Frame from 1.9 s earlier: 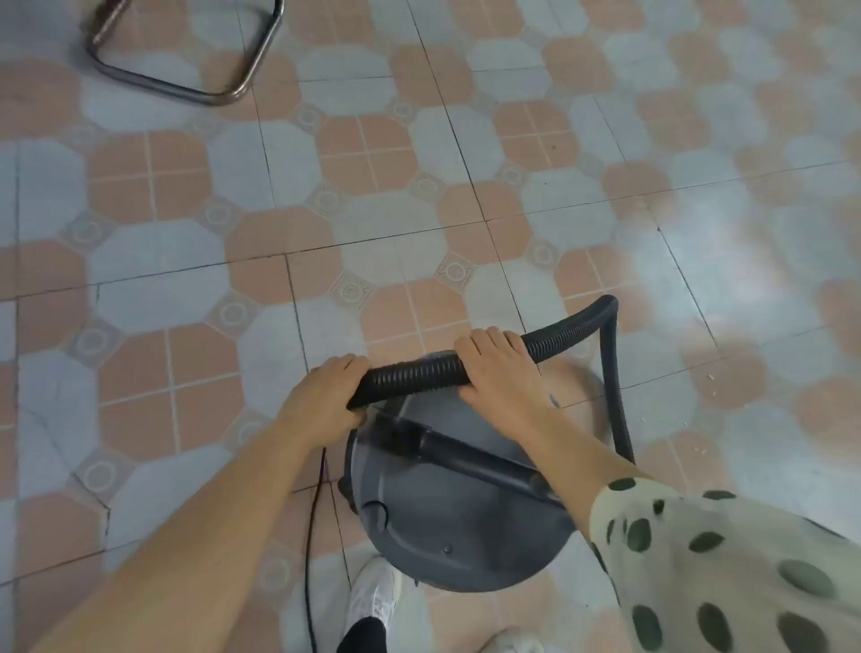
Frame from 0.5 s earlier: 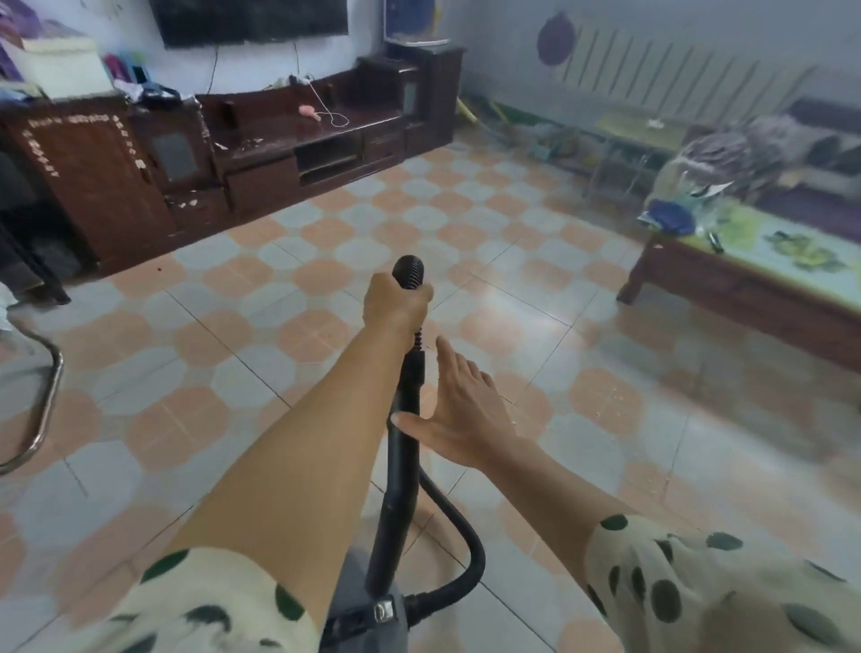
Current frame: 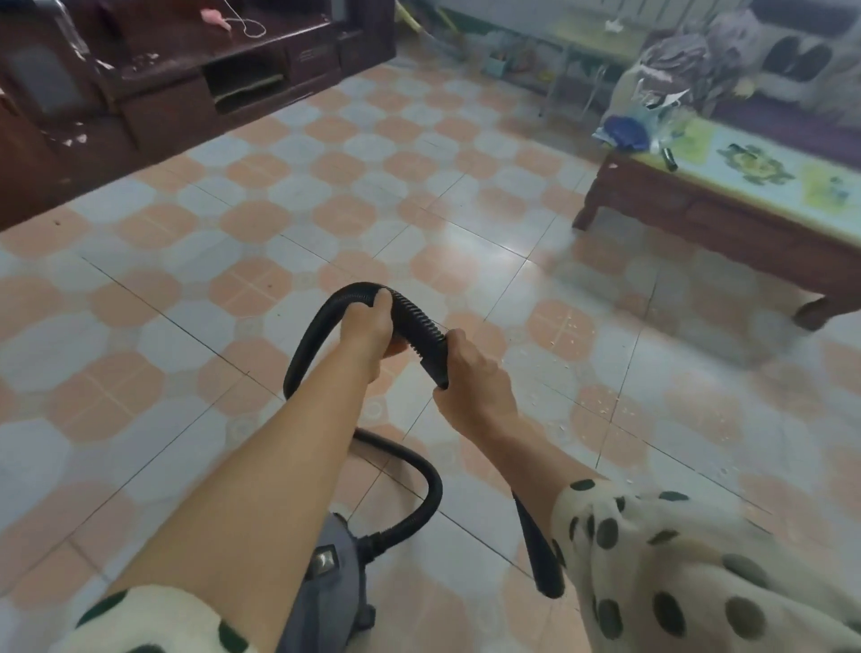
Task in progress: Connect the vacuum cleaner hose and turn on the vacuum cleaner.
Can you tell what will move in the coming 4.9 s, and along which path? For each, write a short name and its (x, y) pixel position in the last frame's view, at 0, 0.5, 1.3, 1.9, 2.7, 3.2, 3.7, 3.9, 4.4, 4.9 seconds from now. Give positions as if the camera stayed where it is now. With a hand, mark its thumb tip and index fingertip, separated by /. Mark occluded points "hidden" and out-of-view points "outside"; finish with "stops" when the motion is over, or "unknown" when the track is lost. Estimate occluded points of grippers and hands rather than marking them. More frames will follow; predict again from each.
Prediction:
black ribbed vacuum hose with nozzle: (404, 316) (336, 389) (299, 436) (287, 441) (298, 444) (434, 369) (558, 423) (539, 461) (530, 423) (638, 291)
left hand: (386, 293)/(392, 315) (343, 507)/(343, 487) (320, 554)/(336, 504) (323, 556)/(330, 502) (305, 484)/(238, 458) (401, 382)/(403, 367) (536, 426)/(548, 409) (500, 465)/(519, 443) (475, 416)/(491, 411) (545, 311)/(562, 293)
right hand: (442, 380)/(445, 350) (413, 437)/(413, 411) (380, 475)/(377, 448) (367, 476)/(362, 446) (370, 469)/(364, 443) (503, 392)/(534, 361) (591, 430)/(598, 433) (611, 450)/(629, 456) (641, 459)/(637, 473) (806, 324)/(786, 347)

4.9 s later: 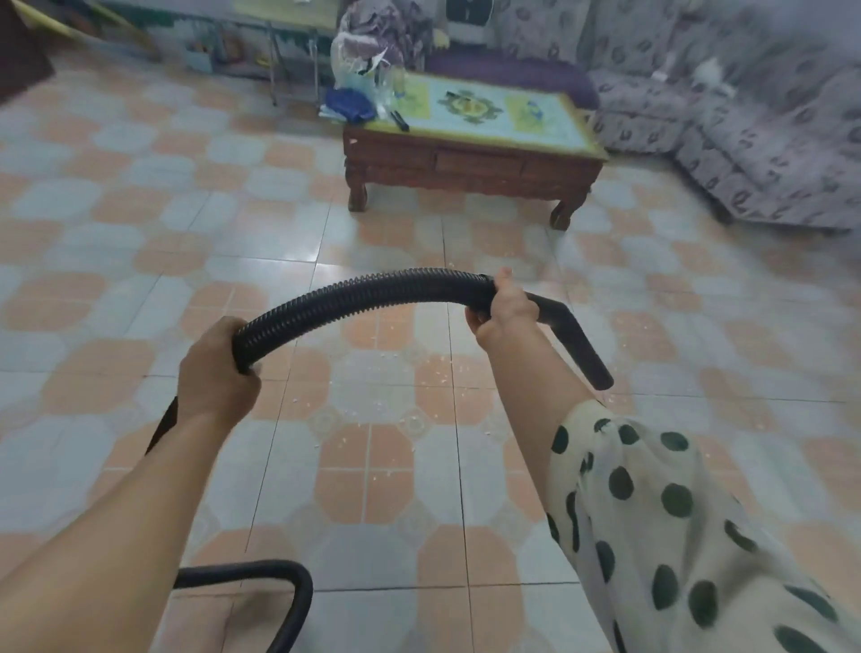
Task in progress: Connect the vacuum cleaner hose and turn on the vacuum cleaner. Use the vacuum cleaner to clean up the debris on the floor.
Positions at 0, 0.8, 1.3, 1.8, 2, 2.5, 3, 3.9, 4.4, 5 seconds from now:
black ribbed vacuum hose with nozzle: (336, 300) (808, 117) (812, 266) (777, 491) (796, 570) (831, 640) outside outside outside (515, 630)
left hand: (243, 370)/(252, 340) (707, 220)/(709, 196) (780, 331)/(781, 313) (734, 534)/(733, 511) (710, 570)/(673, 534) (767, 652)/(768, 640) outside outside (547, 647)/(556, 639) (452, 634)/(475, 617)
right hand: (498, 269)/(499, 293) outside outside (823, 366)/(853, 311) (846, 431)/outside outside (790, 606)/(777, 561) (676, 579)/(668, 547) (633, 566)/(629, 536) (582, 555)/(582, 530)

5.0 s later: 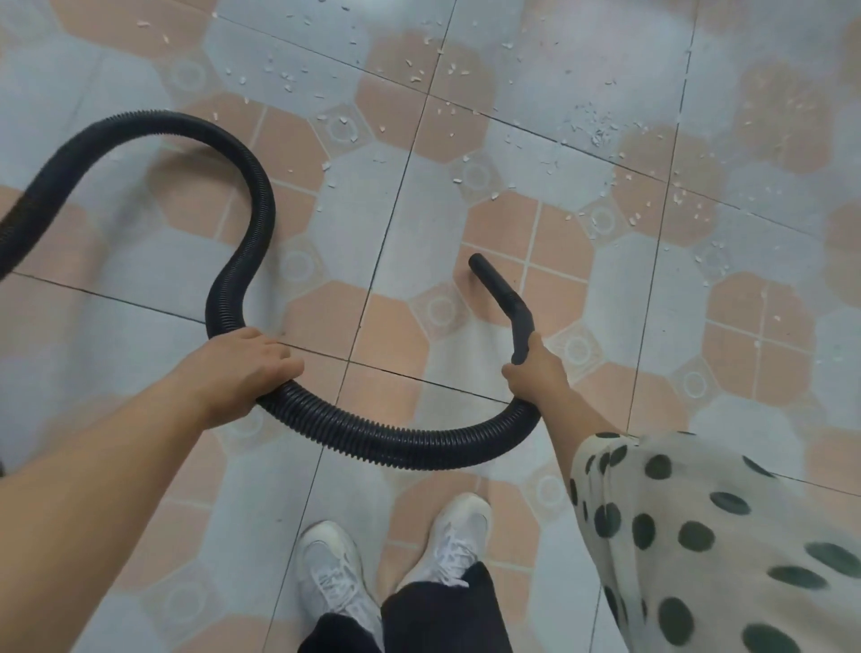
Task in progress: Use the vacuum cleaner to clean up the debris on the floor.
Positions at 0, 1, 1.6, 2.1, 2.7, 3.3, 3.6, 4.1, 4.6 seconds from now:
black ribbed vacuum hose with nozzle: (343, 431) (220, 652) (112, 564) (132, 436) (82, 322) outside outside (3, 231) (111, 282)
left hand: (215, 403)/(262, 393) (157, 545)/(187, 547) (12, 477)/(52, 477) outside/(8, 382) outside outside outside outside (9, 216)/(27, 203)
right hand: (512, 370)/(533, 339) (413, 594)/(428, 544) (336, 470)/(351, 417) (338, 343)/(349, 288) (283, 248)/(297, 196) (198, 145)/(211, 95) (178, 160)/(180, 119) (221, 178)/(229, 131) (329, 261)/(358, 221)

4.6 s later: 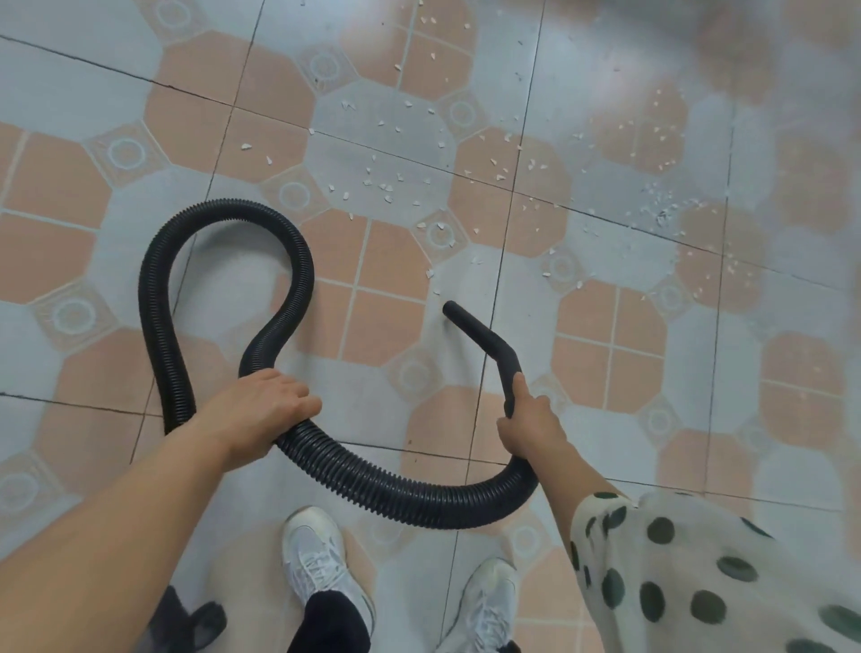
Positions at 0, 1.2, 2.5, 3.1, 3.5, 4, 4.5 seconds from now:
black ribbed vacuum hose with nozzle: (350, 479) (377, 411) (270, 310) (251, 297) (282, 287) (329, 319) (338, 319)
left hand: (258, 433)/(288, 430) (286, 400)/(324, 385) (189, 301)/(202, 278) (170, 297)/(179, 278) (199, 276)/(213, 259) (243, 295)/(270, 277) (263, 292)/(287, 275)
right hand: (509, 418)/(521, 370) (530, 332)/(544, 289) (394, 207)/(394, 162) (357, 175)/(349, 132) (426, 193)/(433, 152) (490, 263)/(505, 230) (498, 279)/(513, 247)

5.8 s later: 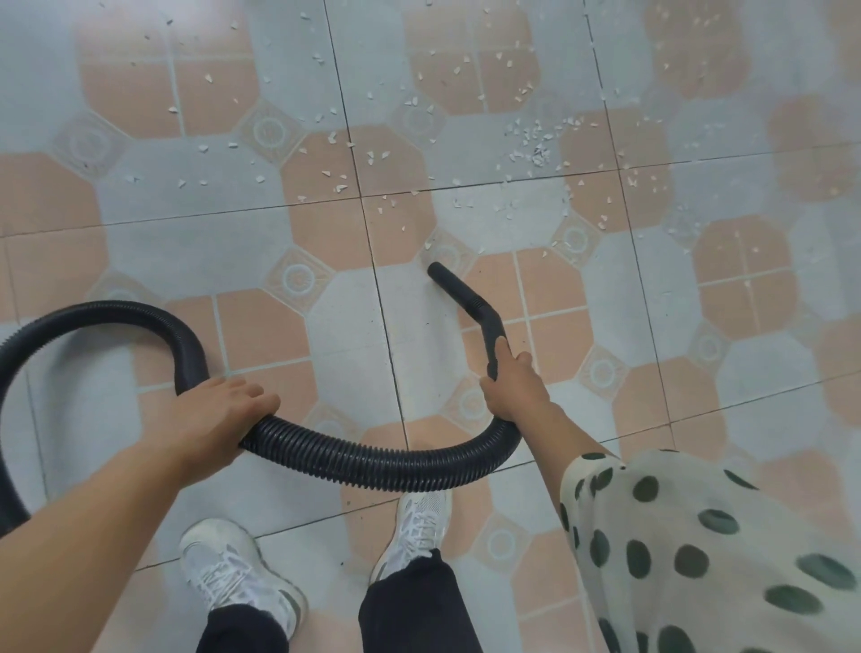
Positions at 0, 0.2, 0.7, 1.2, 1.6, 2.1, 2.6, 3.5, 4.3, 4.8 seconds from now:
black ribbed vacuum hose with nozzle: (323, 458) (336, 436) (314, 391) (243, 360) (178, 364) (187, 302) (193, 282) (201, 270) (149, 330) (110, 327)
left hand: (231, 458)/(254, 434) (238, 440)/(263, 418) (221, 398)/(241, 375) (145, 356)/(156, 335) (82, 364)/(83, 342) (94, 295)/(98, 279) (84, 290)/(94, 262) (96, 285)/(106, 260) (51, 314)/(55, 305) (7, 324)/(8, 314)
right hand: (488, 377)/(504, 335) (501, 350)/(514, 309) (470, 291)/(481, 253) (408, 271)/(423, 231) (351, 266)/(364, 223) (398, 227)/(421, 192) (373, 196)/(388, 157) (364, 171)/(369, 130) (303, 211)/(302, 168) (265, 194)/(259, 148)

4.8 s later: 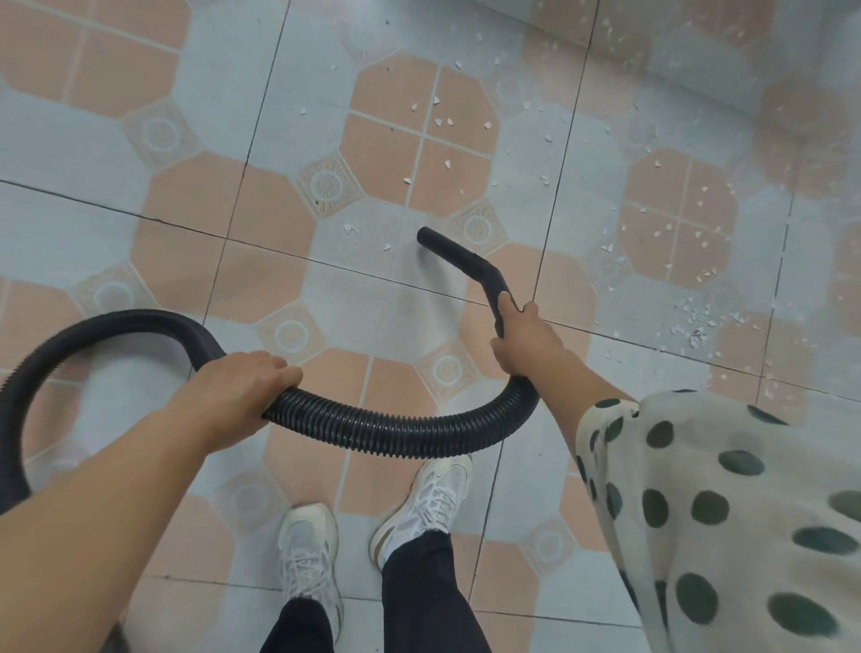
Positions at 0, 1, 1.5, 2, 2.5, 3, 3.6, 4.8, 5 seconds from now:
black ribbed vacuum hose with nozzle: (343, 427) (317, 398) (343, 323) (271, 314) (166, 255) (168, 205) (241, 189) (321, 205) (340, 214)
left hand: (270, 399)/(280, 396) (231, 378)/(242, 372) (259, 306)/(273, 295) (185, 274)/(201, 265) (61, 227)/(79, 221) (54, 180)/(74, 167) (135, 166)/(154, 156) (227, 174)/(242, 164) (247, 178)/(262, 163)
right hand: (499, 338)/(506, 290) (479, 300)/(488, 255) (517, 254)/(530, 214) (449, 262)/(465, 221) (347, 168)/(354, 126) (369, 128)/(386, 88) (416, 98)/(421, 56) (489, 166)/(508, 123) (503, 189)/(522, 146)

